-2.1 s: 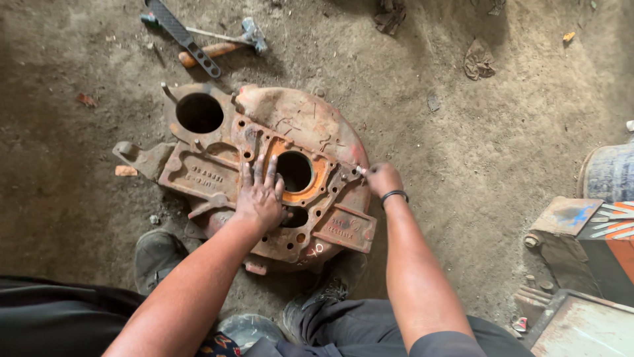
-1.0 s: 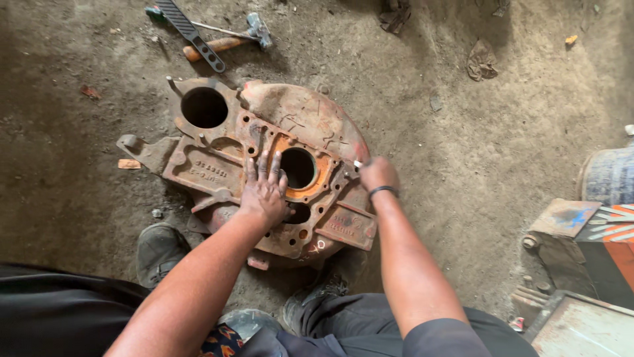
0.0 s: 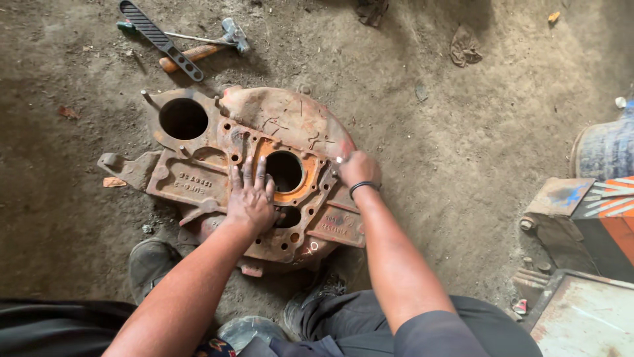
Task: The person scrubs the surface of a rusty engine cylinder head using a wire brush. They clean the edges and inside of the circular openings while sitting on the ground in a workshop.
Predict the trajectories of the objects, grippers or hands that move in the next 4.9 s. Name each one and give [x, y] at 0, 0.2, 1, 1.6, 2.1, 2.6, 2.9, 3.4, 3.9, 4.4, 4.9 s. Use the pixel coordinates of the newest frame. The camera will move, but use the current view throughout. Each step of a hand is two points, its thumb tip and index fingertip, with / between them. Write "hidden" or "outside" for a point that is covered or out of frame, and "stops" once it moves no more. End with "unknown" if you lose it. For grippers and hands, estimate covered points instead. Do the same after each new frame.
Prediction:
small flat metal scraper: [340, 161] [344, 163] [348, 162] [345, 165] [344, 142] [336, 153] [329, 160] [318, 160] [319, 164] [310, 160] [318, 159]
left hand: [285, 215]/[270, 175] [284, 214]/[269, 175] [284, 212]/[269, 173] [280, 206]/[269, 170] [278, 202]/[269, 171] [274, 206]/[267, 177] [268, 205]/[266, 180] stops
right hand: [347, 157]/[353, 163] [345, 158]/[351, 165] [345, 155]/[354, 166] [343, 145]/[354, 163] [343, 138]/[346, 159] [338, 144]/[344, 161] [336, 152]/[343, 155] [327, 152]/[329, 156] [327, 153]/[332, 150] [317, 158]/[323, 156] [323, 158]/[326, 159]

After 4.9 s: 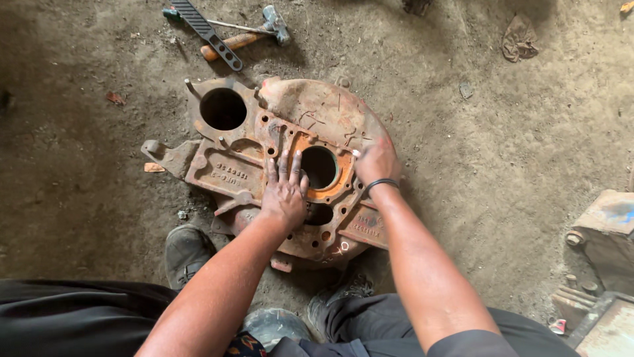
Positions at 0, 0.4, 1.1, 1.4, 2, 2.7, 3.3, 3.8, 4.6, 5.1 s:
small flat metal scraper: [357, 154] [352, 155] [357, 159] [346, 163] [352, 151] [356, 151] [357, 150] [355, 149] [339, 151] [416, 143]
right hand: [363, 153]/[365, 154] [357, 153]/[364, 152] [362, 157]/[367, 158] [351, 156]/[356, 159] [357, 153]/[364, 153] [366, 146]/[368, 154] [364, 150]/[366, 158] [358, 152]/[359, 152] [352, 150]/[354, 149] [400, 139]/[416, 154]

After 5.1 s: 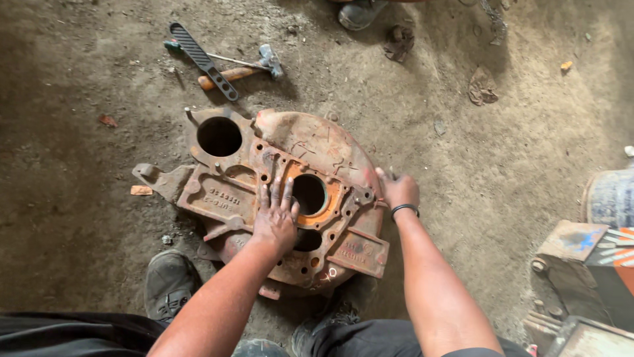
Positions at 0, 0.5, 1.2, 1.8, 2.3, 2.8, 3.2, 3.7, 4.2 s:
small flat metal scraper: [392, 174] [344, 180] [342, 185] [334, 184] [326, 183] [333, 181] [343, 183] [331, 179] [325, 176]
right hand: [378, 170]/[393, 184] [348, 178]/[351, 178] [347, 178]/[350, 178] [336, 185]/[339, 186] [331, 188]/[331, 185] [332, 184]/[331, 180] [342, 183]/[343, 185] [333, 180]/[331, 173] [328, 181]/[332, 177]

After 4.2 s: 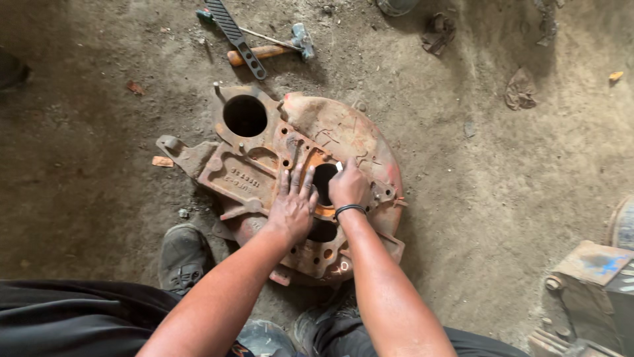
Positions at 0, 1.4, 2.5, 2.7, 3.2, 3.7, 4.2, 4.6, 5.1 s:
small flat metal scraper: [339, 167] [304, 158] [304, 178] [306, 167] [300, 170] [296, 178] [297, 191] [291, 178] [292, 182]
left hand: [310, 208]/[314, 187] [273, 191]/[254, 157] [280, 194]/[261, 160] [279, 194]/[260, 161] [275, 192]/[257, 161] stops
right hand: [342, 171]/[345, 168] [306, 161]/[308, 158] [311, 176]/[310, 171] [312, 161]/[314, 157] [308, 164]/[306, 164] [306, 179]/[306, 182] [300, 191]/[302, 194] [299, 180]/[301, 182] [304, 185]/[304, 188]

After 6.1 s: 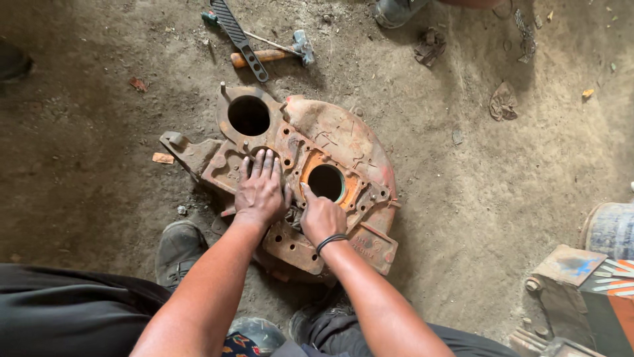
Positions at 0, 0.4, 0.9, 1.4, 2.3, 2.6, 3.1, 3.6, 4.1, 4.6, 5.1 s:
small flat metal scraper: [303, 186] [305, 181] [304, 194] [304, 189] [305, 172] [304, 176] [307, 181] [307, 199] [311, 203] [307, 189] [306, 192]
right hand: [317, 204]/[306, 184] [314, 200]/[306, 179] [316, 212]/[307, 192] [310, 200]/[306, 186] [310, 183]/[307, 173] [310, 189]/[307, 182] [316, 201]/[305, 179] [326, 212]/[307, 195] [321, 219]/[312, 203] [310, 202]/[304, 186] [310, 208]/[305, 191]

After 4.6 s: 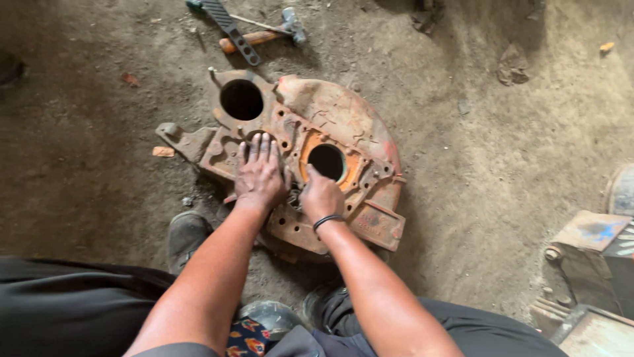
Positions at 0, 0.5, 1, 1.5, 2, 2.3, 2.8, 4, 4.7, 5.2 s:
small flat metal scraper: [309, 168] [308, 171] [316, 185] [313, 174] [316, 181] [320, 183] [338, 187] [317, 181] stops
right hand: [313, 180]/[306, 165] [313, 187]/[308, 170] [315, 190]/[321, 190] [313, 179]/[315, 183] [318, 187]/[320, 190] [328, 191]/[325, 190] [349, 193]/[345, 192] [322, 180]/[333, 184] [322, 177]/[328, 184] [320, 178]/[325, 185]

